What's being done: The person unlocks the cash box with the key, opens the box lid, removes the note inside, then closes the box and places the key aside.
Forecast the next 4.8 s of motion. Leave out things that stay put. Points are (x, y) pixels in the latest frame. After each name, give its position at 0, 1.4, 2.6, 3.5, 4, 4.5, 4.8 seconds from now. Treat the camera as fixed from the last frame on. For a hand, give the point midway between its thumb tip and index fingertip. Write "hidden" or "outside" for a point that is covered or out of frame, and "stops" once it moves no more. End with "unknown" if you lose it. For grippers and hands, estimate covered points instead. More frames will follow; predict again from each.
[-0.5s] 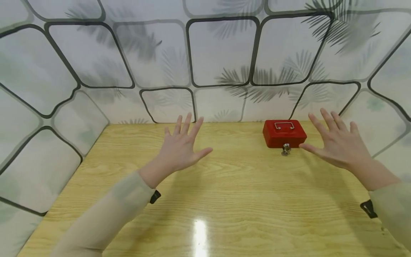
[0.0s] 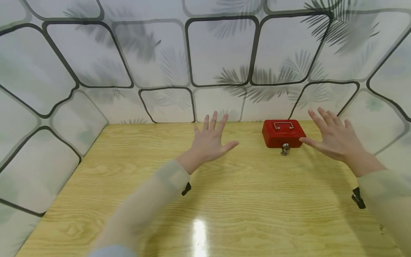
red metal cash box: (284, 133) (284, 133) (283, 133) (271, 137) (258, 140) (245, 145) (239, 148)
small silver keys on a ring: (285, 149) (285, 149) (284, 149) (270, 154) (256, 157) (244, 163) (238, 167)
right hand: (305, 124) (297, 132) (295, 134) (282, 139) (269, 143) (257, 149) (252, 152)

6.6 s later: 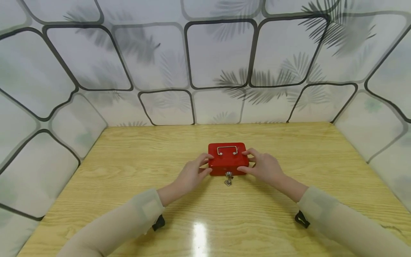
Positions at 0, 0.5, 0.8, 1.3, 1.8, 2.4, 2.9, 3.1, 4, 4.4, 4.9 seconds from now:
left hand: (213, 164) (215, 154) (217, 155) unknown
right hand: (241, 162) (241, 163) (241, 163) (241, 162) (245, 163) (232, 182) (229, 182) (228, 182) (228, 180) (228, 181) (239, 176)

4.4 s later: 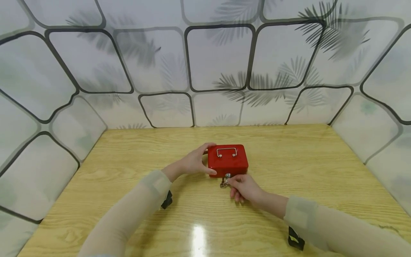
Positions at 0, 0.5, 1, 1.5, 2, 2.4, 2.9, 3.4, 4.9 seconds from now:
right hand: (227, 182) (238, 178) (249, 160) (240, 158) (237, 159) (237, 159) (237, 159) (237, 157) (240, 139)

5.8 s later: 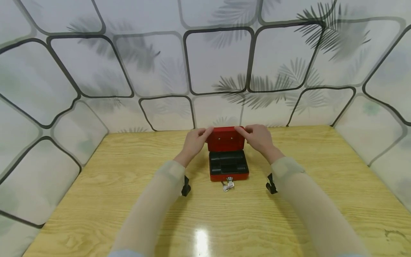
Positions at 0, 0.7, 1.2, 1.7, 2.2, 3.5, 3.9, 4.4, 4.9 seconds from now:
black plastic coin tray: (229, 163) (229, 163) (229, 163) (229, 163) (229, 163) (224, 164) (224, 164) (226, 161) (237, 156)
left hand: (212, 132) (210, 130) (200, 135) (205, 158) (211, 164) stops
right hand: (242, 134) (242, 131) (250, 140) (244, 149) (231, 159) (224, 166) (224, 166) (226, 163) (239, 159)

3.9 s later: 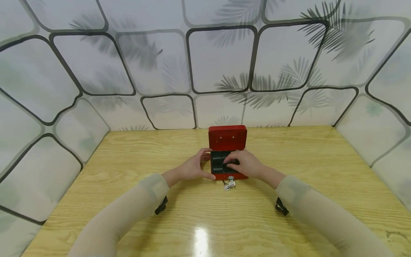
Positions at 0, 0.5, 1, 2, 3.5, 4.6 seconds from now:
black plastic coin tray: (225, 163) (227, 160) (239, 155) (271, 147) (271, 148) (274, 148)
right hand: (225, 165) (227, 162) (241, 158) (272, 150) (267, 144) (233, 158)

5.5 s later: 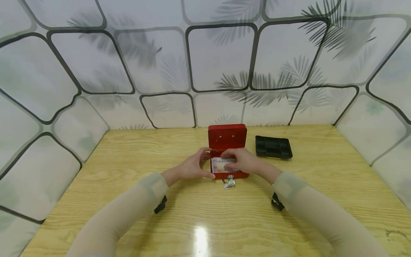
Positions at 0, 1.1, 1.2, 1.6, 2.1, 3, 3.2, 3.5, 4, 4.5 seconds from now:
pale paper banknote: (225, 165) (229, 164) (230, 164) (234, 156) (257, 152) (269, 171) (268, 171) stops
right hand: (222, 163) (223, 159) (223, 157) (229, 147) (251, 141) (261, 161) (260, 163) (260, 164) (256, 157) (233, 157)

